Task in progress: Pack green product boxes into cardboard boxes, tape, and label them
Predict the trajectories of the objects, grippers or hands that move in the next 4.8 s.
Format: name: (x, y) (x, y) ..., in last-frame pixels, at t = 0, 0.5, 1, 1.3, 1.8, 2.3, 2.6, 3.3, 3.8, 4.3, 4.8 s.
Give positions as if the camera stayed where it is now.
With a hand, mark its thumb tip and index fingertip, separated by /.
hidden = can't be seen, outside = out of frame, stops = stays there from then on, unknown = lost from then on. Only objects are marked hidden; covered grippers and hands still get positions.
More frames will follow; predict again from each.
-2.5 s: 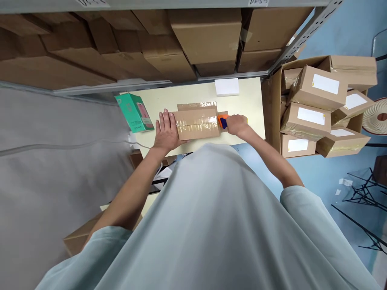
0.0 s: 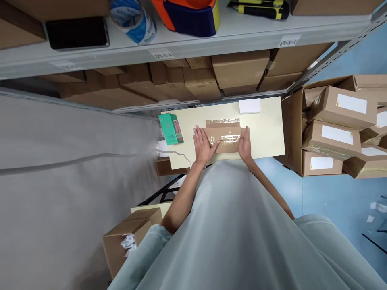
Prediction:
small brown cardboard box: (223, 137) (217, 138) (216, 138) (216, 138) (218, 138) (214, 142) (215, 133) (217, 145) (220, 141) (213, 141) (218, 142)
left hand: (222, 140)/(204, 127) (206, 134)/(196, 126) (208, 135)/(202, 128) (208, 136)/(199, 125) (200, 134)/(196, 129) (184, 139)/(192, 134) (197, 150)/(192, 138) (185, 147)/(187, 142) (213, 157)/(218, 148) (205, 154)/(191, 142) (202, 142)/(195, 133)
right hand: (240, 133)/(245, 126) (234, 133)/(239, 126) (229, 132)/(236, 127) (230, 127)/(237, 130) unknown

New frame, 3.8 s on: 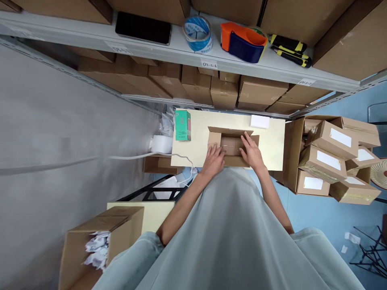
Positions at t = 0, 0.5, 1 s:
left hand: (223, 159)/(228, 153) (215, 156)/(205, 142) (213, 144)/(207, 135)

